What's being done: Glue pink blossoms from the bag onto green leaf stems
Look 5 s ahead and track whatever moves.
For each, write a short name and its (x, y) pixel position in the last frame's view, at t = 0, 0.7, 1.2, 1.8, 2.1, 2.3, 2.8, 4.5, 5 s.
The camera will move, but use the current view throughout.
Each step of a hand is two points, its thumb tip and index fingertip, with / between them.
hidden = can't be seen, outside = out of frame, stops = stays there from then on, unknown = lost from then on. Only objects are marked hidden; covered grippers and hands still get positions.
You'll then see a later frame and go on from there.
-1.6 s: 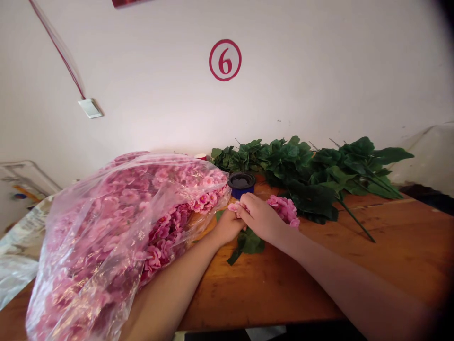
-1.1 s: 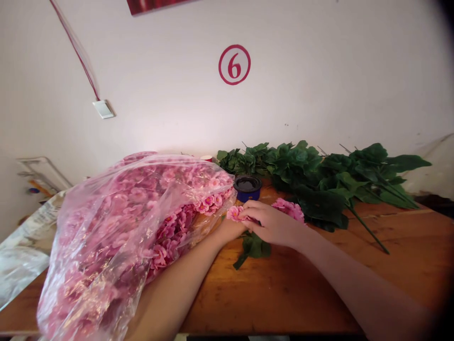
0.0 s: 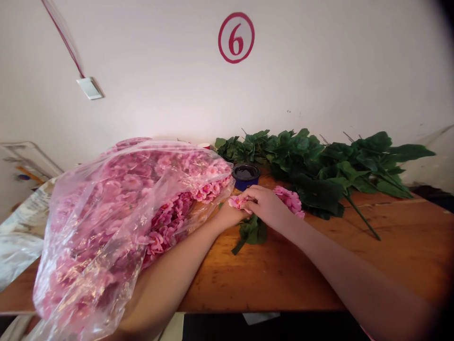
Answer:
pink blossom: (238, 202) (238, 201) (242, 200) (243, 199) (247, 196) (248, 196) (245, 200) (239, 202) (239, 201)
left hand: (252, 212)/(249, 210) (251, 212)/(249, 213) (253, 212)/(249, 195) (253, 213)/(248, 191) (253, 217)/(252, 197) (252, 220)/(255, 200) (244, 218)/(252, 202) (244, 197)/(247, 202) unknown
right hand: (247, 202)/(243, 205) (244, 202)/(243, 210) (250, 199)/(244, 205) (247, 198)/(245, 203) (249, 196)/(250, 200) (249, 195)/(251, 199) (250, 200)/(251, 205) (244, 202)/(243, 208) (245, 200)/(246, 211)

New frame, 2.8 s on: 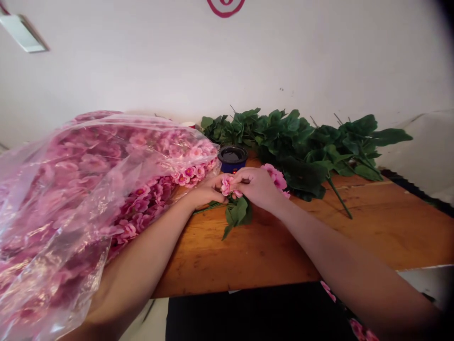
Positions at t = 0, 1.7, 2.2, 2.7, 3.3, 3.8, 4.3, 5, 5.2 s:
pink blossom: (229, 185) (223, 187) (222, 186) (233, 182) (254, 157) (247, 137) (238, 143) (236, 146) (235, 144)
left hand: (227, 203)/(237, 187) (229, 182)/(231, 187) unknown
right hand: (234, 185)/(235, 190) (228, 187)/(227, 193) (229, 185)/(230, 196) (233, 179)/(237, 185) (257, 157)/(258, 155) (248, 139)/(249, 139) (244, 143)/(241, 146) (243, 147)/(238, 151) (242, 144)/(239, 150)

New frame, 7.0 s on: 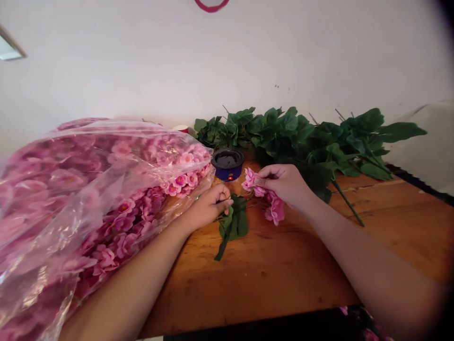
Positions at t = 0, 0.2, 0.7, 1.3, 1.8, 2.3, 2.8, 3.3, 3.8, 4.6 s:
pink blossom: (252, 181) (252, 181) (250, 185) (255, 193) (252, 195) (252, 196) (250, 193) (256, 189) (258, 189) (253, 184)
left hand: (234, 202)/(229, 202) (234, 204)/(229, 201) (232, 205)/(229, 201) (233, 207)/(230, 202) (233, 209)/(230, 197) (227, 211)/(230, 201) (230, 210)/(230, 202) (237, 203)/(237, 204) (234, 207)/(236, 210) (232, 209)/(238, 208)
right hand: (252, 179)/(257, 181) (252, 180)/(256, 181) (249, 184)/(255, 186) (253, 193)/(246, 198) (257, 196)/(246, 201) (251, 197)/(245, 202) (245, 196)/(242, 201) (247, 194)/(249, 200) (249, 196)/(247, 194) (245, 184)/(247, 187)

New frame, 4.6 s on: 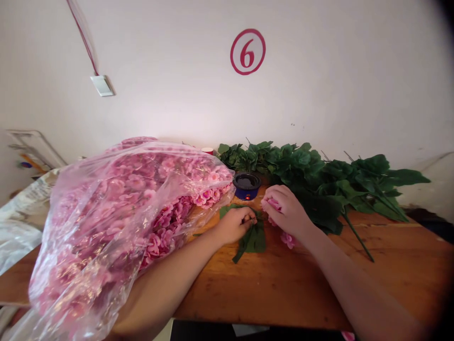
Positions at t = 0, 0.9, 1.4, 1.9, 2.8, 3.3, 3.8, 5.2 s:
pink blossom: (271, 204) (266, 213) hidden hidden hidden hidden hidden hidden
pink blossom: hidden hidden (219, 192) (239, 192) (234, 191) (241, 204) (248, 210) (241, 211)
right hand: (265, 202)/(266, 205) (194, 218)/(188, 211) (232, 198)/(227, 183) (249, 203)/(242, 195) (248, 203)/(248, 198) (244, 214)/(244, 211) (247, 218)/(241, 199) (238, 216)/(238, 205)

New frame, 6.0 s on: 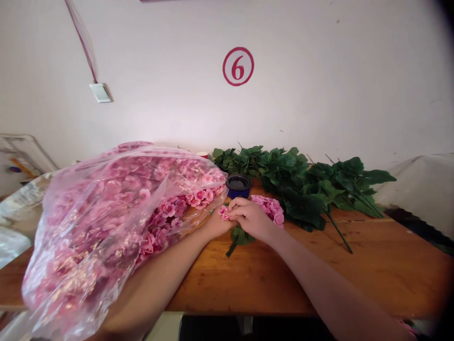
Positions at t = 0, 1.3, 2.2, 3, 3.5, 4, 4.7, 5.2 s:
green leaf stem with pink blossoms: (241, 235) hidden (241, 224) stops
pink blossom: (226, 213) (225, 215) (251, 195) (248, 177) (247, 177) stops
right hand: (231, 215)/(225, 222) (228, 217)/(225, 224) (254, 189)/(250, 192) (246, 175)/(246, 181) (248, 176)/(245, 181) (245, 175)/(245, 180) (241, 177)/(245, 182) (241, 175)/(243, 180)

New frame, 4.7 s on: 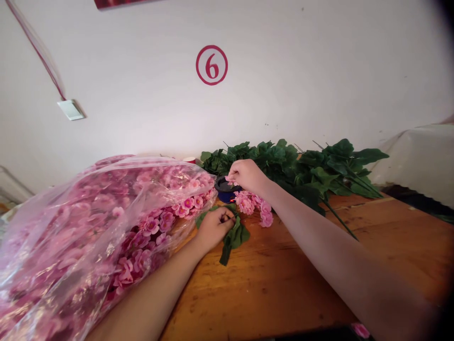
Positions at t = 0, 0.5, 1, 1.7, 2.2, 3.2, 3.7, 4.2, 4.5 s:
pink blossom: (231, 178) (231, 176) (224, 182) (246, 197) (247, 199) stops
right hand: (229, 177)/(233, 181) (228, 174)/(230, 179) (225, 178)/(222, 185) (253, 190)/(252, 190) (253, 196)/(253, 197) stops

